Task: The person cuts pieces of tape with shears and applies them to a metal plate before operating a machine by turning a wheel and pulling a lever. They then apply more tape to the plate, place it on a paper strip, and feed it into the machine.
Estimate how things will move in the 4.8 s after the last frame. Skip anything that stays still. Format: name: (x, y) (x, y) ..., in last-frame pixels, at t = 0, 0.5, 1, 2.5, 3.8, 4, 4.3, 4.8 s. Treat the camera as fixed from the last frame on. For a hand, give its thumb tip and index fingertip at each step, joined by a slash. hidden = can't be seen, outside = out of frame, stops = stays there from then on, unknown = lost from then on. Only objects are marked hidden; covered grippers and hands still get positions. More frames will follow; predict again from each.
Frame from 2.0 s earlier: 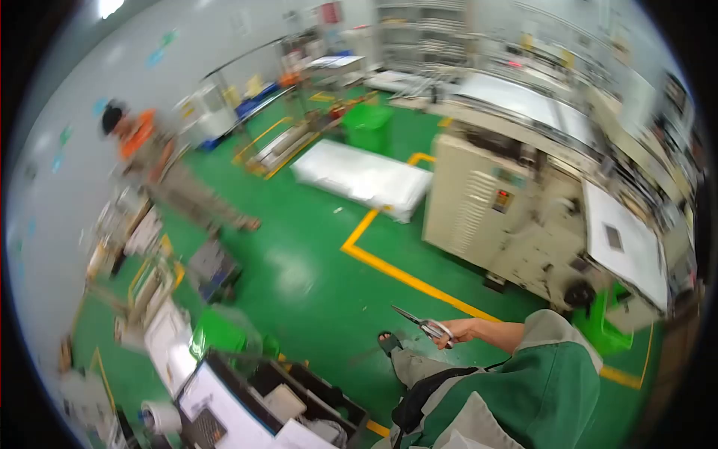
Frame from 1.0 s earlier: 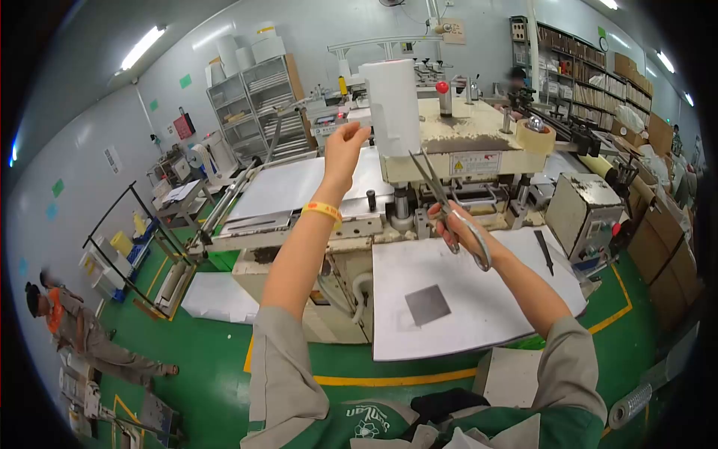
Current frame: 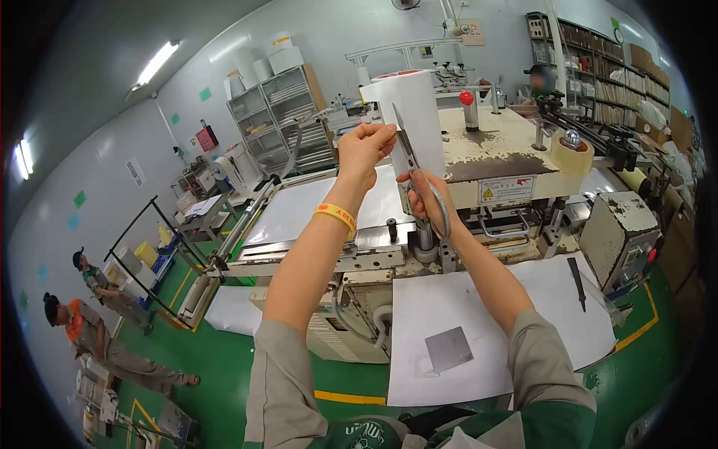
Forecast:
large metal shears: (415, 171) (408, 147) (474, 213) (521, 349) (506, 366) (500, 370) (513, 363) (530, 349)
narrow white tape piece: hidden hidden (379, 240) (440, 339) (448, 337) stops
wide white tape piece: hidden hidden (390, 215) (493, 320) (468, 347) (461, 353) (455, 350) (452, 353)
left hand: (393, 126)/(388, 128) (395, 126)/(391, 129) (374, 249)/(368, 249) (432, 344)/(426, 344) (453, 330)/(437, 329) (459, 345)/(448, 348) (449, 348)/(442, 349) (446, 352)/(437, 353)
right hand: (414, 171)/(400, 183) (410, 142)/(396, 163) (481, 214)/(461, 218) (511, 375)/(528, 350) (502, 393)/(518, 363) (497, 396)/(511, 364) (510, 391)/(524, 357) (527, 375)/(542, 344)

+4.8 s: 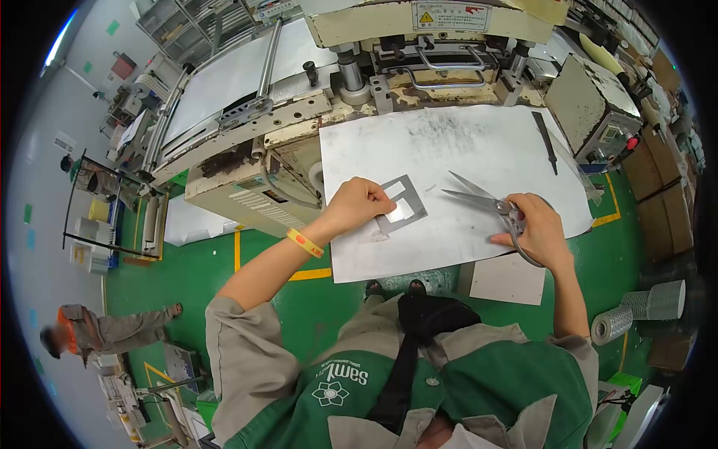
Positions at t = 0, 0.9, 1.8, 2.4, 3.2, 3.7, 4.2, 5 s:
large metal shears: (500, 208) (524, 212) stops
square metal plate: (401, 203) (401, 203) (395, 195) (398, 206) (415, 180) (422, 171) (425, 165) (426, 161)
left hand: (392, 209)/(381, 211) (351, 224)/(350, 206) (373, 204)/(373, 187) (384, 222)/(378, 196) (402, 221)/(414, 205) (409, 220)/(420, 205) (407, 220)/(418, 208) (389, 167)/(391, 165)
right hand: (498, 241)/(513, 204) (396, 252)/(388, 210) (428, 219)/(427, 192) (396, 211)/(395, 204) (451, 185)/(424, 176) (453, 180)/(439, 183) (454, 179)/(437, 179) (452, 167)/(443, 178)

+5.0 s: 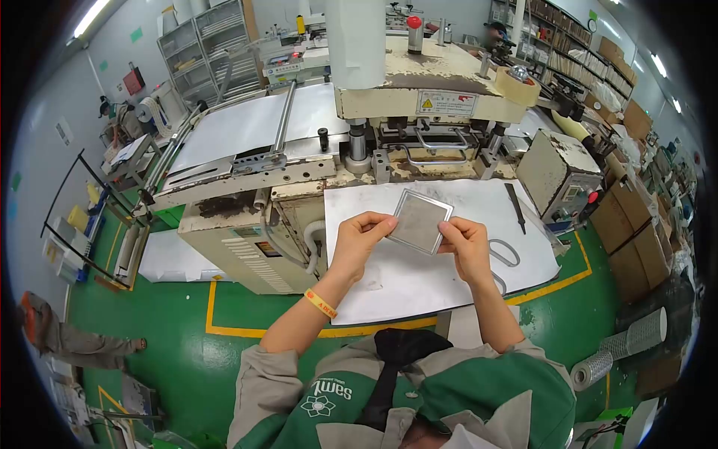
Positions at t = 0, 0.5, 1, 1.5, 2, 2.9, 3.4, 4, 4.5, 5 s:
left hand: (394, 222)/(394, 221) (391, 224)/(393, 222) (390, 225)/(393, 229) (388, 225)/(390, 229) (391, 225)/(389, 229) (404, 227)/(402, 228) (395, 229)/(393, 228) (389, 232)/(390, 229) (390, 236)/(393, 233) (390, 238)/(390, 233)

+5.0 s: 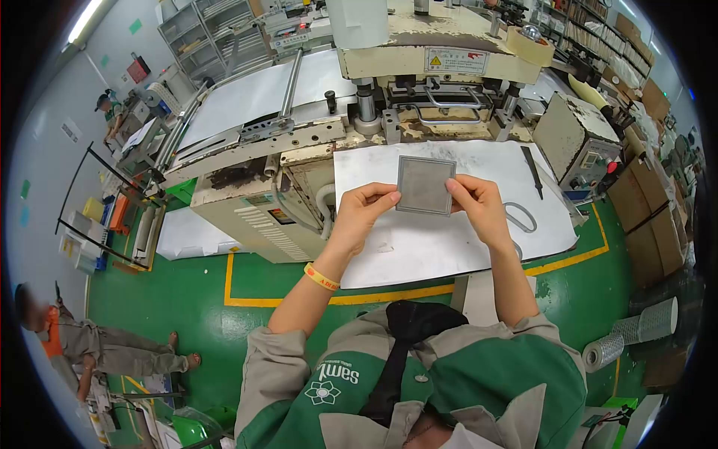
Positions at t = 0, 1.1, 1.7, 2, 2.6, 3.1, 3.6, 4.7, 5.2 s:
square metal plate: (425, 185) (423, 186) (422, 190) (425, 182) (386, 204) (394, 216) stops
narrow white tape piece: hidden hidden hidden hidden (384, 221) (394, 231) stops
wide white tape piece: hidden hidden hidden hidden (386, 195) (395, 206) stops
left hand: (398, 196)/(399, 191) (395, 199)/(397, 193) (395, 200)/(396, 196) (387, 191)/(383, 178) (354, 193)/(378, 172) (365, 200)/(393, 184) stops
right hand: (449, 181)/(443, 192) (447, 183)/(437, 190) (444, 184)/(437, 196) (446, 190)/(447, 195) (400, 234)/(394, 215) (400, 220)/(400, 214) (404, 220)/(402, 213) (400, 214)/(399, 207) (407, 206)/(407, 200)

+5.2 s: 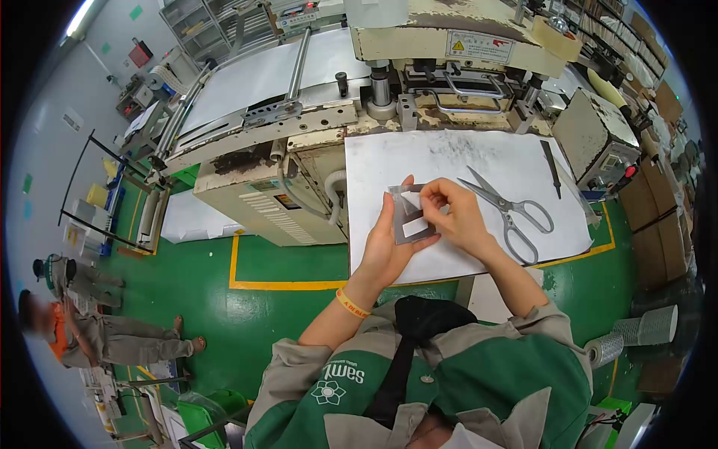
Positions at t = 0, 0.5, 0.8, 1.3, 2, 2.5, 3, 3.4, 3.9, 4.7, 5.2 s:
square metal plate: (412, 212) (410, 202) (421, 198) (419, 197) (412, 196) (412, 197) (406, 195) (411, 194) (419, 194) (418, 188) (423, 186)
narrow white tape piece: (415, 227) (412, 215) (424, 211) (423, 211) (415, 211) (416, 210) (408, 211) (425, 198) (478, 166) stops
wide white tape piece: (412, 199) (489, 157) stops
left hand: (384, 193)/(413, 179) (381, 185)/(410, 169) (390, 180)/(420, 165) (393, 183)/(419, 166) (384, 184)/(413, 167) (386, 184)/(414, 169) (378, 181)/(407, 166) (379, 178)/(409, 164) (389, 175)/(419, 167) (385, 172)/(417, 160) (389, 168)/(422, 158)
right hand: (426, 204)/(426, 197) (504, 168)/(501, 156) (436, 230)/(435, 221) (427, 226)/(427, 220) (422, 216)/(422, 209) (419, 219)/(419, 217) (420, 213)/(419, 207) (437, 194)/(437, 194) (456, 201)/(436, 180) (454, 210)/(430, 199) (458, 190)/(445, 170)

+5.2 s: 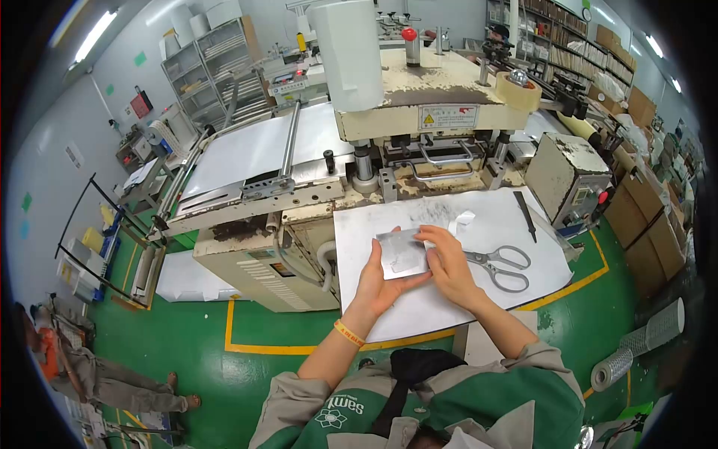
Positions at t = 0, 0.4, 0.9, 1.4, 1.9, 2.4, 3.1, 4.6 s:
square metal plate: (402, 253) (409, 258) (412, 258) (407, 242) (414, 230) (425, 201) (416, 225) hidden
left hand: (372, 239)/(400, 228) (383, 241)/(408, 240) (401, 270)/(396, 253) (391, 258)/(390, 251) (390, 258)/(390, 246) (366, 274)/(369, 263) (369, 366)/(362, 352) (388, 296)/(384, 304)
right hand: (432, 252)/(419, 237) (432, 250)/(428, 248) (434, 249)/(430, 249) (436, 251)/(432, 251) (442, 237)/(440, 237) (451, 208)/(448, 209) (472, 345)/(469, 353) (406, 303)/(404, 298)

